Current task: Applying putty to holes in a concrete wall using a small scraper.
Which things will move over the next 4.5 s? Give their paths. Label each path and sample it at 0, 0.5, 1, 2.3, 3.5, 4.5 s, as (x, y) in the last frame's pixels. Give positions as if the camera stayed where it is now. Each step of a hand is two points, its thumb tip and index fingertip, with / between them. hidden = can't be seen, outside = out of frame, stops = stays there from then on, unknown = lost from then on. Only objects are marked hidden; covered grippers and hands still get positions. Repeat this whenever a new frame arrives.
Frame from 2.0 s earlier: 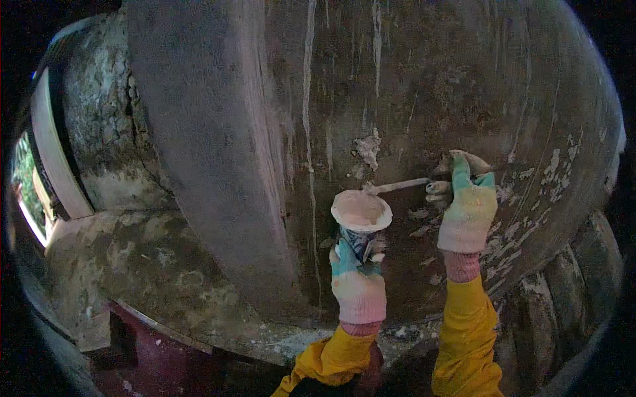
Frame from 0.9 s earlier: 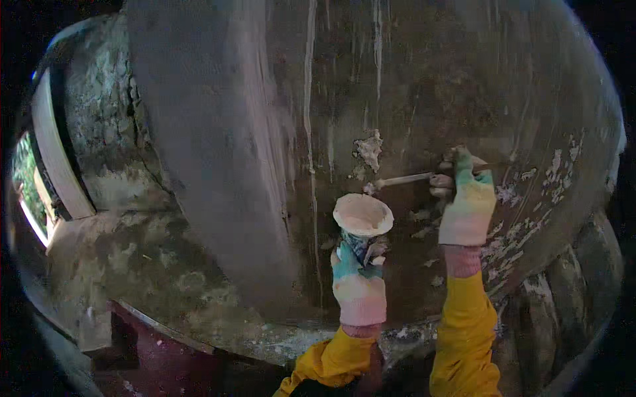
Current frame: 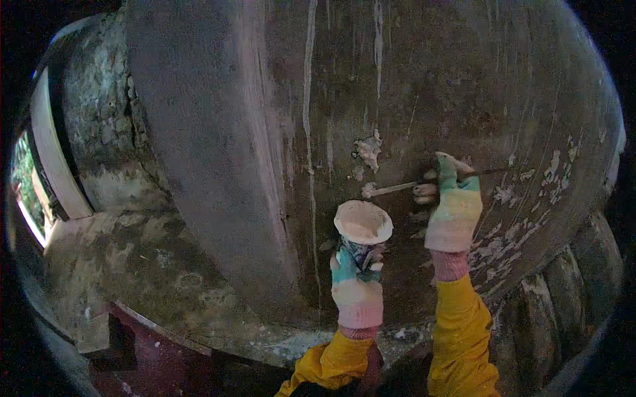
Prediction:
small cup of putty: (363, 228) (365, 228) (375, 250) (398, 325) (392, 298) (411, 270)
thin metal scraper: (419, 184) (423, 181) (428, 178) (435, 170) (406, 267) (376, 234)
left hand: (343, 255)/(349, 246) (375, 256)/(354, 244) (352, 269)/(358, 256) (375, 315)/(391, 310) (357, 276)/(373, 260) (372, 251)/(379, 234)
right hand: (452, 161)/(446, 157) (450, 157)/(446, 158) (455, 154)/(449, 153) (468, 158)/(457, 146) (442, 288)/(464, 253) (466, 278)/(460, 255)

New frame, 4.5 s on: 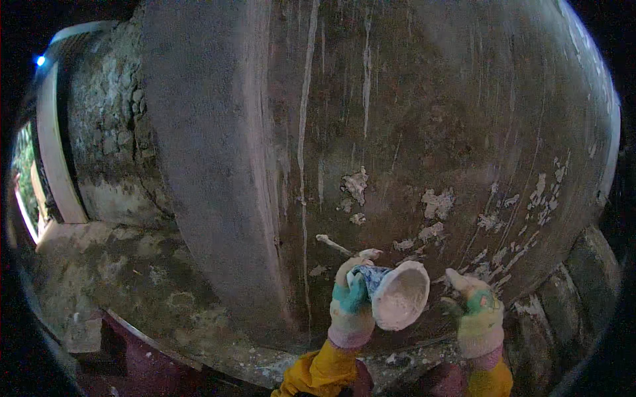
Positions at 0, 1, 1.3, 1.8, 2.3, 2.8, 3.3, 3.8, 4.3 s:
small cup of putty: (396, 294) (398, 316) (398, 319) (397, 325) (394, 331) (386, 335) stops
thin metal scraper: (364, 260) (406, 202) (410, 195) (408, 205) (407, 213) (414, 207) (420, 185) (414, 192) (420, 189)
left hand: (359, 276)/(367, 260) (368, 300)/(379, 283) (369, 305)/(378, 289) (366, 308)/(379, 297) (365, 313)/(380, 301) (360, 316)/(377, 306) (365, 329)/(378, 322) stops
right hand: (451, 300)/(444, 279) (447, 224)/(430, 202) (447, 225)/(436, 200) (449, 231)/(439, 217) (446, 236)/(438, 226) (465, 221)/(454, 210) (466, 204)/(455, 187) (460, 210)/(451, 195) (460, 212)/(454, 199)

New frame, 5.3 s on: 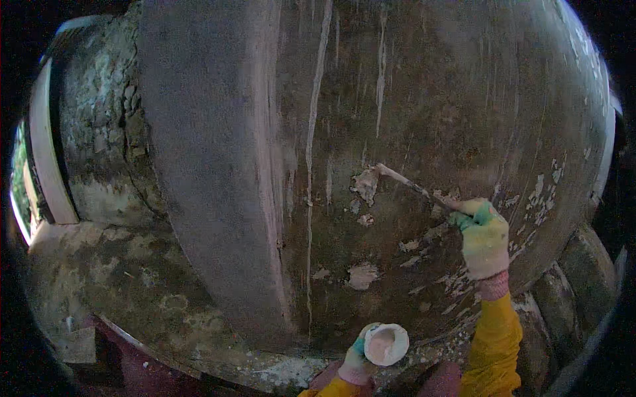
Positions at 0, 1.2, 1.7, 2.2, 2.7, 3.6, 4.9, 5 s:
thin metal scraper: (423, 193) (414, 202) (414, 210) (408, 212) (411, 212) (407, 212) (425, 180) (427, 182)
right hand: (461, 221)/(458, 208) (469, 240)/(453, 226) (444, 249)/(440, 235) (436, 248)/(437, 234) (439, 252)/(438, 238) (462, 239)/(450, 225) (465, 207)/(456, 189) (466, 210)/(457, 193)

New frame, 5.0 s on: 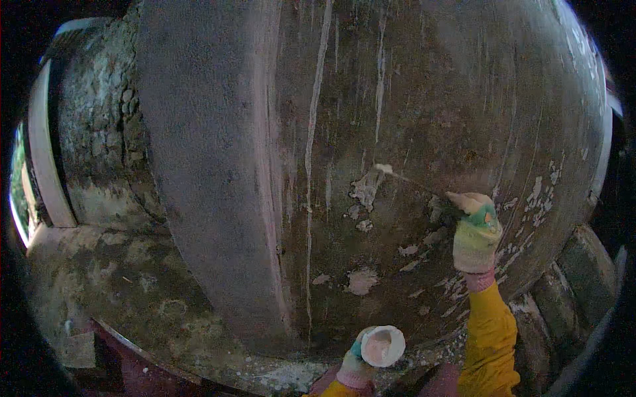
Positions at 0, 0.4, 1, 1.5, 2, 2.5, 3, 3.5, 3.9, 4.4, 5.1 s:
thin metal scraper: (424, 187) (410, 199) (408, 206) (406, 201) (411, 198) (413, 201) (410, 207) (408, 198) (407, 203) (408, 210) (410, 191)
right hand: (464, 214)/(455, 197) (453, 219)/(444, 204) (450, 230)/(437, 211) (447, 225)/(437, 206) (460, 226)/(445, 205) (461, 227)/(451, 210) (456, 223)/(444, 207) (455, 220)/(444, 204) (460, 226)/(450, 204) (460, 228)/(451, 215) (458, 223)/(447, 206)

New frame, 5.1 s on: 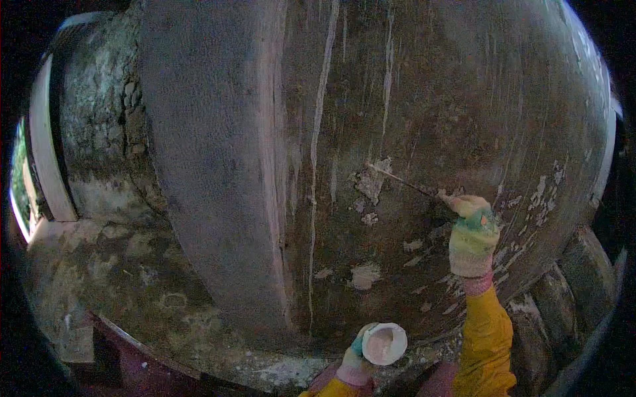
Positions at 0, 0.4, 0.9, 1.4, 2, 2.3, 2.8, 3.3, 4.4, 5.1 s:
small cup of putty: (384, 343) (383, 344) (384, 344) (384, 344) (383, 344) (383, 344) (382, 344) (382, 344) (338, 323) (344, 334)
thin metal scraper: (414, 187) (410, 196) (414, 190) (417, 190) (411, 200) (412, 202) (417, 198) (410, 209) (397, 301) (389, 326)
right hand: (462, 220)/(451, 202) (453, 225)/(441, 205) (457, 216)/(447, 201) (457, 217)/(447, 204) (463, 224)/(450, 213) (450, 231)/(445, 219) (455, 233)/(448, 220) (442, 242)/(441, 232) (441, 308)/(429, 297) (424, 350)/(407, 319)

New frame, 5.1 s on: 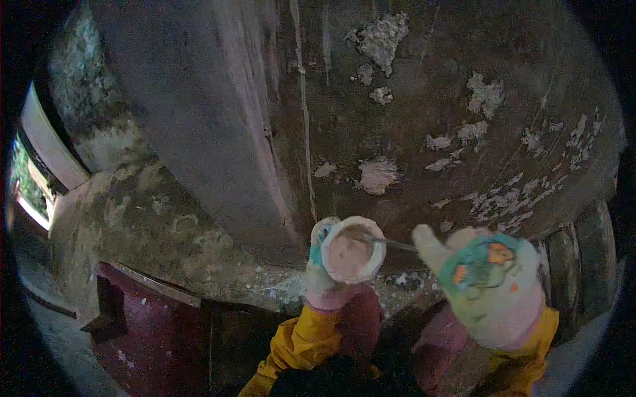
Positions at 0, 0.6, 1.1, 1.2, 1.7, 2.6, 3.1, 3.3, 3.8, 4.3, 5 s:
small cup of putty: (353, 250) (344, 244) (340, 228) (339, 222) (339, 162) (339, 138) (340, 122) (338, 122) (337, 129) stops
thin metal scraper: (405, 246) (399, 253) (391, 240) (395, 236) (389, 122) (400, 88) (399, 90) (400, 94) (400, 86) (394, 84) (393, 84)
left hand: (323, 236)/(335, 216) (313, 239)/(318, 226) (311, 228)/(316, 213) (305, 219)/(311, 203) (341, 192)/(317, 174) (313, 170)/(317, 159) (342, 165)/(319, 148) (343, 161)/(320, 147) (350, 181)/(314, 151) stops
right hand: (444, 286)/(428, 241) (428, 274)/(420, 254) (424, 262)/(417, 246) (427, 255)/(419, 240) (445, 154)/(432, 146) (464, 125)/(445, 101) (474, 122)/(451, 89) (475, 128)/(454, 96) (477, 128)/(448, 93) (468, 126)/(441, 86) (471, 122)/(443, 83)

